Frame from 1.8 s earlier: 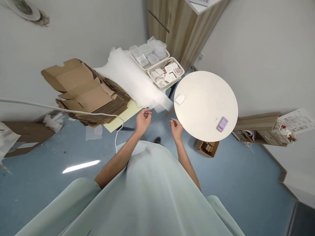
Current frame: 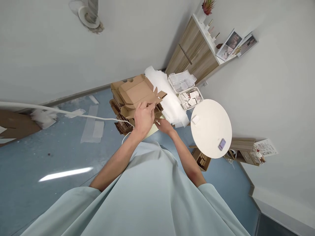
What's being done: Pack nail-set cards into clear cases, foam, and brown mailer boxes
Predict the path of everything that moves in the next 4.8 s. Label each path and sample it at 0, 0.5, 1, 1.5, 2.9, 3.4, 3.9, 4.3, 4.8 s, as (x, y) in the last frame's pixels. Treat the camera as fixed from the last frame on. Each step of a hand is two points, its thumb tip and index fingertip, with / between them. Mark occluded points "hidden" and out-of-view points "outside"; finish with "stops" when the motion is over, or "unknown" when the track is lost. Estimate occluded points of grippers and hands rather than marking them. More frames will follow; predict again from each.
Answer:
brown cardboard mailer box: (147, 102) (195, 101) (219, 122) (216, 126) (206, 130) stops
left hand: (153, 107)/(158, 105) (190, 121)/(199, 118) (210, 134)/(216, 135) (209, 134)/(213, 135) (195, 134)/(194, 136) (196, 132)/(198, 125) (197, 129)/(198, 124) (199, 131)/(197, 130) (198, 131)/(197, 130)
right hand: (155, 122)/(152, 121) (218, 114)/(221, 105) (226, 135)/(225, 132) (222, 135)/(220, 135) (205, 134)/(209, 131) (199, 142)/(207, 133) stops

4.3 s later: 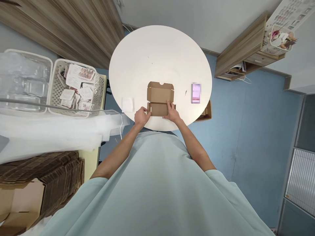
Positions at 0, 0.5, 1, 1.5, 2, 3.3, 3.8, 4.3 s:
left hand: (149, 112)/(147, 111) (150, 112)/(150, 111) (150, 113)/(150, 110) (150, 112)/(150, 110) (150, 113)/(150, 111) (135, 106)/(130, 103) (130, 107)/(121, 103) unknown
right hand: (163, 117)/(167, 99) (163, 118)/(166, 100) (163, 118)/(167, 101) (176, 113)/(175, 115) (169, 112)/(170, 112) (172, 108)/(174, 111) (166, 110)/(167, 113) (169, 114)/(170, 116)

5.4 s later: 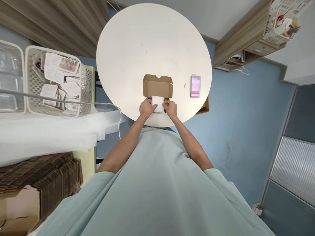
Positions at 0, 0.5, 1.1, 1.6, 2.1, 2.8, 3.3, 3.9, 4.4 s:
white foam-wrapped case: (157, 104) (159, 102) (166, 99) (166, 99) hidden hidden hidden hidden hidden
brown cardboard mailer box: (157, 92) (158, 93) (158, 94) (160, 89) (161, 94) (161, 100) (161, 100) (160, 98) (159, 95)
left hand: (156, 105)/(152, 103) (157, 105)/(154, 107) (150, 83)/(141, 79) (152, 86)/(145, 73) (152, 103)/(149, 91) (151, 111)/(152, 105) (150, 108)/(150, 103) (149, 108)/(149, 100) (149, 107)/(150, 100)
right hand: (163, 104)/(162, 105) (163, 105)/(160, 107) (169, 86)/(173, 83) (170, 86)/(175, 78) (172, 104)/(173, 94) (172, 110)/(169, 104) (172, 109)/(170, 105) (170, 107)/(170, 103) (170, 104)/(169, 100)

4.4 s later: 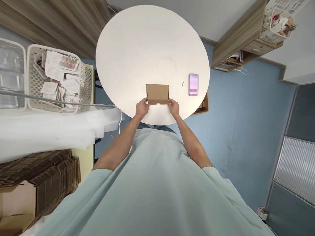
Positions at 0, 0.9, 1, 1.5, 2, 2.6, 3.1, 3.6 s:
brown cardboard mailer box: (157, 94) (163, 107) (163, 106) (162, 107) (162, 108) (166, 116) (181, 127) (205, 135)
left hand: (148, 105)/(149, 98) (151, 105)/(152, 108) (151, 106)/(152, 106) (152, 109)/(153, 104) (152, 110)/(152, 106) (160, 121)/(158, 117) (175, 133)/(171, 127) (197, 137)/(192, 131)
right hand: (168, 103)/(167, 99) (174, 103)/(174, 108) (174, 104)/(173, 106) (173, 105)/(172, 103) (172, 106)/(171, 104) (175, 119)/(174, 116) (190, 131)/(188, 125) (213, 141)/(211, 137)

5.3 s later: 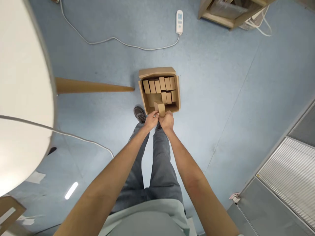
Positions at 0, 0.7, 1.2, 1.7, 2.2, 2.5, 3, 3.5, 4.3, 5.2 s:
brown cardboard mailer box: (160, 108) (159, 97) (158, 99) (158, 99) (158, 99) (158, 99) hidden hidden hidden hidden
left hand: (159, 114)/(160, 112) (159, 101)/(158, 99) (158, 111)/(160, 110) (163, 133)/(163, 133) outside/(143, 215) unknown
right hand: (159, 115)/(163, 114) (161, 102)/(161, 101) (161, 114)/(161, 112) (177, 136)/(175, 131) (166, 191)/(164, 179) outside unknown

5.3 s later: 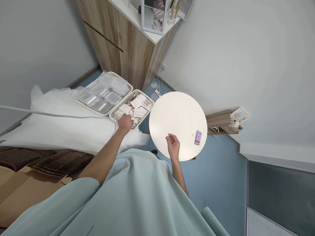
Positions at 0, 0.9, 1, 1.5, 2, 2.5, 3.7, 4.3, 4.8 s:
nail-set card: (134, 121) (182, 133) (184, 134) (185, 136) (183, 138) (187, 136) stops
left hand: (133, 121)/(132, 120) (186, 131)/(178, 128) (188, 132)/(179, 129) (188, 129)/(188, 132) (189, 134)/(181, 127) (188, 132)/(181, 127) (191, 137)/(183, 128) (188, 134)/(180, 127) (190, 138)/(180, 126)
right hand: (168, 136)/(168, 135) (186, 135)/(182, 138) (188, 136)/(184, 139) (190, 139)/(184, 142) (183, 141)/(182, 141) (191, 139)/(187, 141) (186, 142)/(184, 143) (190, 140)/(186, 142) (189, 141)/(185, 143)

